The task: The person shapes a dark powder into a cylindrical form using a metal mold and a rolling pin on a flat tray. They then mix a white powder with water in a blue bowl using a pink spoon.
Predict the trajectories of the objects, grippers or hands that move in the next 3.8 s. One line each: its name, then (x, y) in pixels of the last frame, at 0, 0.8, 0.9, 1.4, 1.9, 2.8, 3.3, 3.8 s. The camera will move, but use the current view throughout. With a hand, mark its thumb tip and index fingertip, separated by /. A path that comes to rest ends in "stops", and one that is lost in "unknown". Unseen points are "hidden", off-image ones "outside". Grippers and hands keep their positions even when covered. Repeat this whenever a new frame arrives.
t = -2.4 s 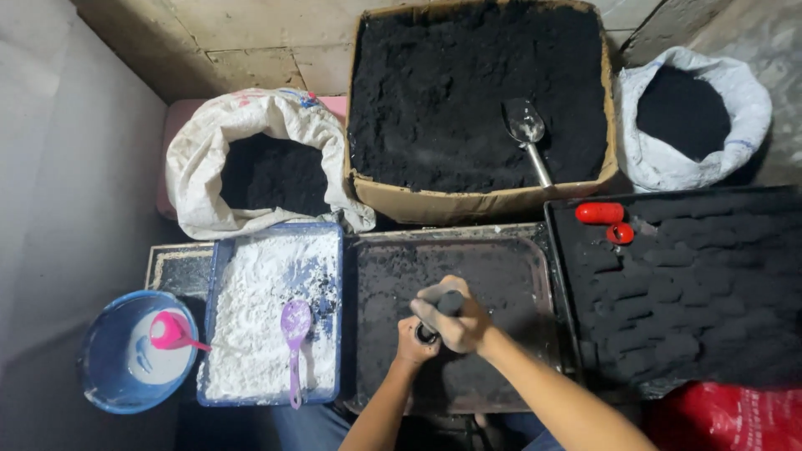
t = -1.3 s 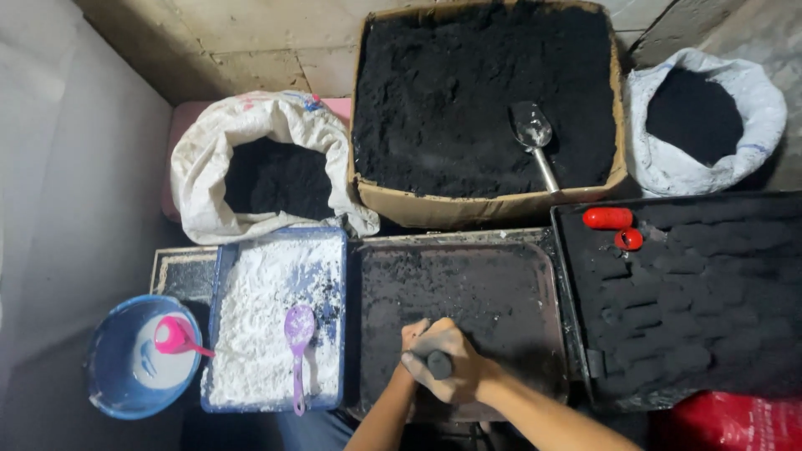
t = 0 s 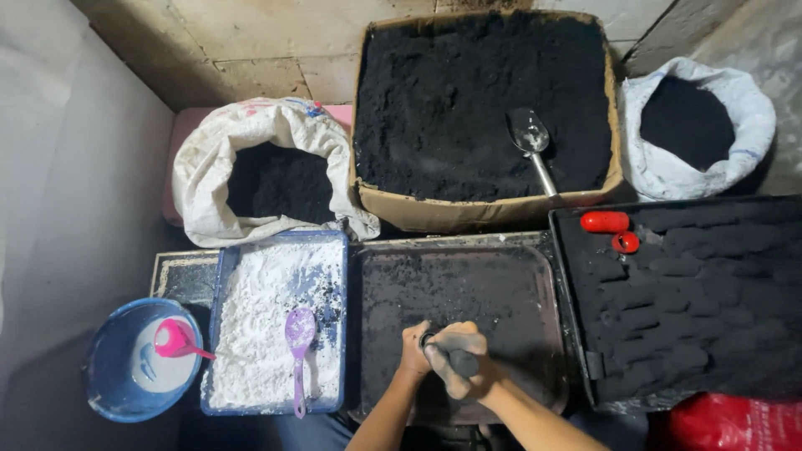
metal tube mold: (425, 341) (426, 339) (426, 339) (434, 342) (438, 337) (438, 331) (444, 344) (394, 349)
dark rolling pin rod: (456, 358) (459, 360) (461, 362) (482, 382) (491, 418) (488, 424) (491, 426) (526, 432)
left hand: (437, 335)/(422, 345) (441, 340)/(432, 340) (447, 344)/(424, 343) (443, 348)/(417, 330) (440, 341)/(406, 355) (450, 340)/(416, 340) (457, 350)/(424, 356) (405, 351)/(369, 361)
right hand: (427, 346)/(446, 367) (427, 346)/(439, 366) (430, 350)/(448, 372) (485, 375)/(461, 350) (502, 437)/(495, 431) (492, 442)/(485, 418) (495, 441)/(486, 421) outside

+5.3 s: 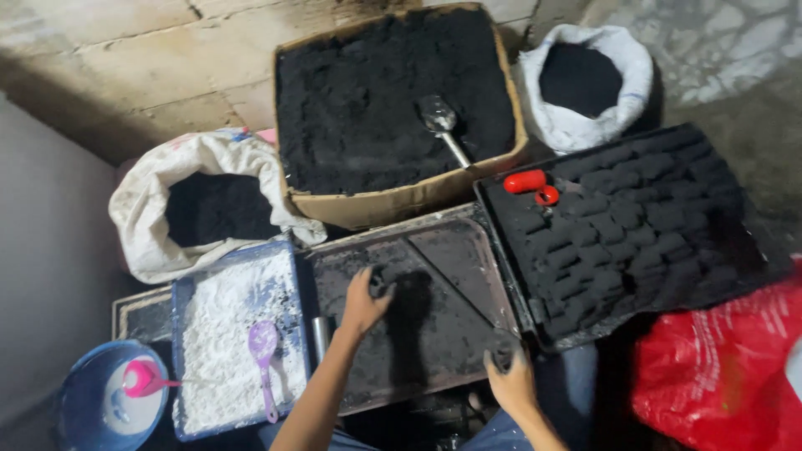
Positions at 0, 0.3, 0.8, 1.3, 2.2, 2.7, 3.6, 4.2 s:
black cylindrical briquette: (378, 283) (511, 268) (599, 254) (592, 236) hidden hidden hidden hidden
left hand: (393, 287)/(383, 264) (501, 280)/(491, 257) (575, 265)/(562, 240) (581, 258)/(566, 228) (375, 351)/(352, 329) (365, 321)/(370, 301) (377, 324)/(377, 320) (373, 343)/(363, 328)
right hand: (489, 353)/(500, 335) (517, 353)/(526, 335) (565, 359)/(570, 342) (566, 369)/(571, 353) (373, 330)/(392, 285) (402, 316)/(403, 299) (403, 315)/(410, 312) (398, 327)/(404, 312)

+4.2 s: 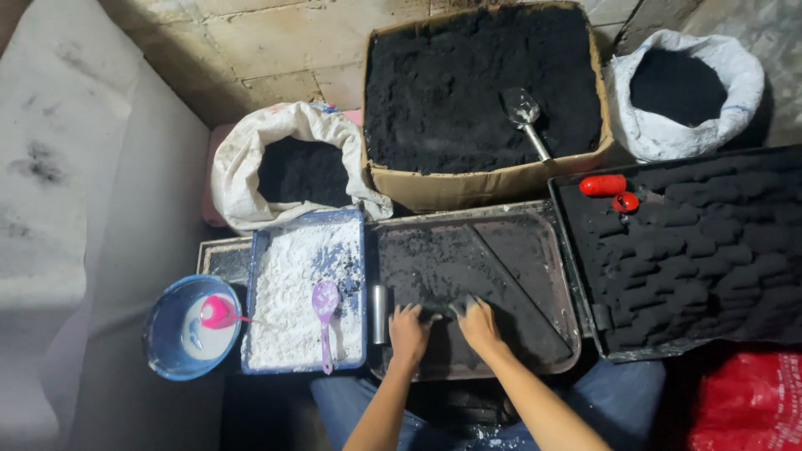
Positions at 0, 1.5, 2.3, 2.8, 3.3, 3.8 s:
dark rolling pin rod: (520, 289) (520, 289) (520, 289) (520, 289) (520, 289) (507, 276)
left hand: (432, 320)/(423, 305) (433, 311)/(431, 297) (433, 324)/(431, 305) (427, 320)/(423, 298) (455, 328)/(449, 300) (410, 328)/(396, 295)
right hand: (456, 310)/(463, 297) (459, 322)/(459, 308) (460, 311)/(463, 308) (432, 318)/(438, 286) (454, 317)/(459, 286) (506, 291)/(515, 282)

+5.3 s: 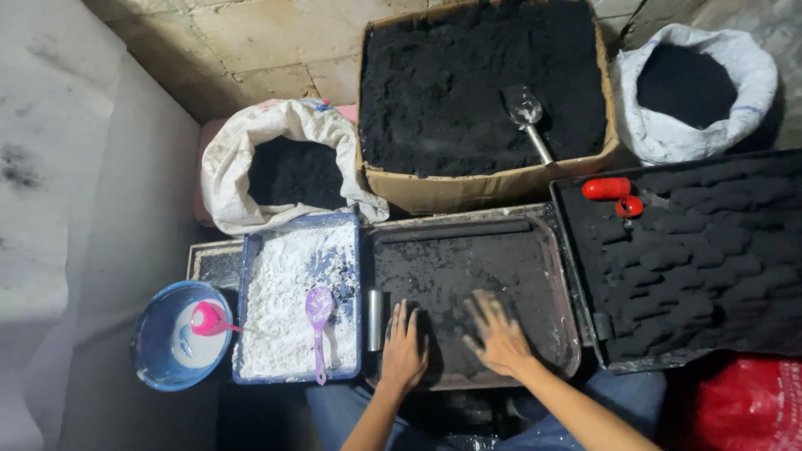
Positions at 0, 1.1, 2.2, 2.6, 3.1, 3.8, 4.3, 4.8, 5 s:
blue bowl: (183, 336) (183, 336) (183, 336) (183, 336) (183, 336) (163, 342) (244, 324) (323, 333) (344, 328)
pink spoon: (212, 321) (212, 321) (212, 321) (212, 321) (212, 321) (193, 325) (276, 316) (339, 327) (364, 323)
left hand: (423, 338)/(411, 309) (419, 323)/(418, 332) (402, 315)/(402, 316) (407, 334)/(404, 318) (231, 373)/(227, 377) (176, 380)/(154, 396) (233, 379)/(206, 373) (310, 384)/(288, 371) (319, 377)/(298, 366)
right hand: (463, 339)/(469, 300) (480, 313)/(480, 312) (464, 309)/(473, 310) (438, 312)/(450, 307) (429, 323)/(436, 305) (436, 338)/(437, 328) (405, 340)/(406, 331) (350, 363)/(375, 349) (375, 349)/(393, 347)

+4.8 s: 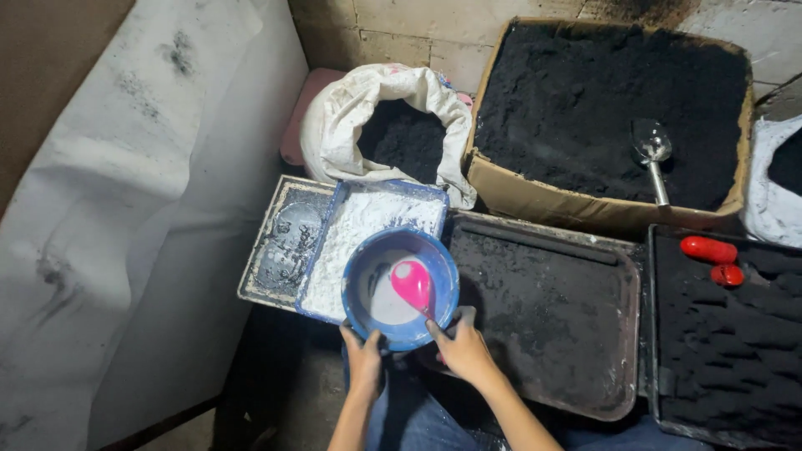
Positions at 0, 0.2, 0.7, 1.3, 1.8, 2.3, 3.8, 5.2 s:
blue bowl: (400, 288) (421, 290) (458, 295) (487, 303) (490, 312) (492, 307) (500, 295) (511, 296)
pink spoon: (415, 288) (437, 293) (477, 300) (510, 266) (524, 297) (526, 328) (531, 278) (537, 312)
left hand: (376, 330)/(354, 312) (389, 327)/(366, 311) (421, 314)/(394, 302) (439, 302)/(426, 282) (439, 308)/(431, 288) (443, 307)/(429, 287) (454, 309)/(431, 286) (459, 297)/(446, 279)
right hand: (428, 323)/(450, 319) (452, 319)/(465, 323) (503, 316)/(496, 335) (545, 284)/(532, 261) (554, 315)/(546, 294) (546, 343)/(537, 331) (557, 296)/(552, 284) (566, 334)/(560, 314)

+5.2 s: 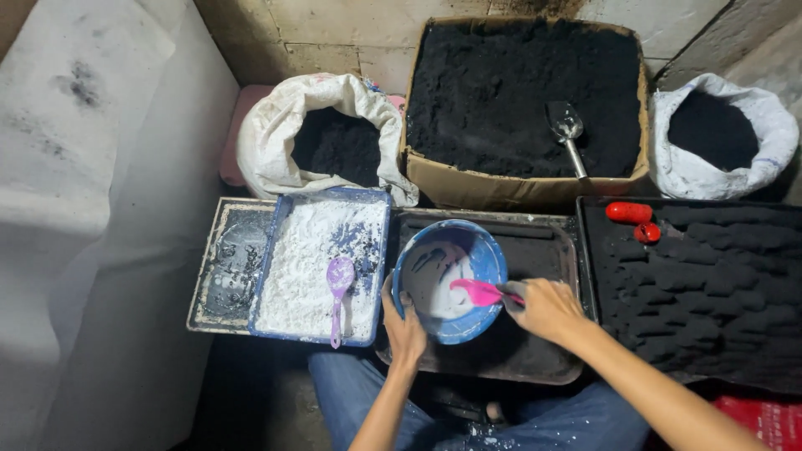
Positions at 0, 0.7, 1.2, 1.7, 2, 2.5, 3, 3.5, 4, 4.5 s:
blue bowl: (449, 281) (442, 270) (449, 272) (446, 264) (449, 264) (443, 268) (448, 266) (437, 268) stops
pink spoon: (482, 293) (453, 300) (439, 289) (449, 260) (480, 240) (433, 279) (463, 239) (461, 294) (464, 254) (455, 298)
left hand: (398, 290)/(388, 275) (402, 287)/(382, 276) (411, 292)/(389, 283) (405, 290)/(380, 280) (404, 287)/(379, 282) (392, 285)/(377, 270) (402, 282)/(380, 269) (391, 281)/(375, 269) (389, 284)/(371, 277) (394, 293)/(375, 276)
right hand: (507, 309)/(501, 290) (472, 317)/(470, 309) (452, 303)/(452, 297) (481, 279)/(475, 268) (507, 268)/(507, 248) (471, 301)/(467, 289) (495, 276)/(492, 257) (484, 321)/(482, 300) (481, 283)/(486, 276) (478, 316)/(477, 298)

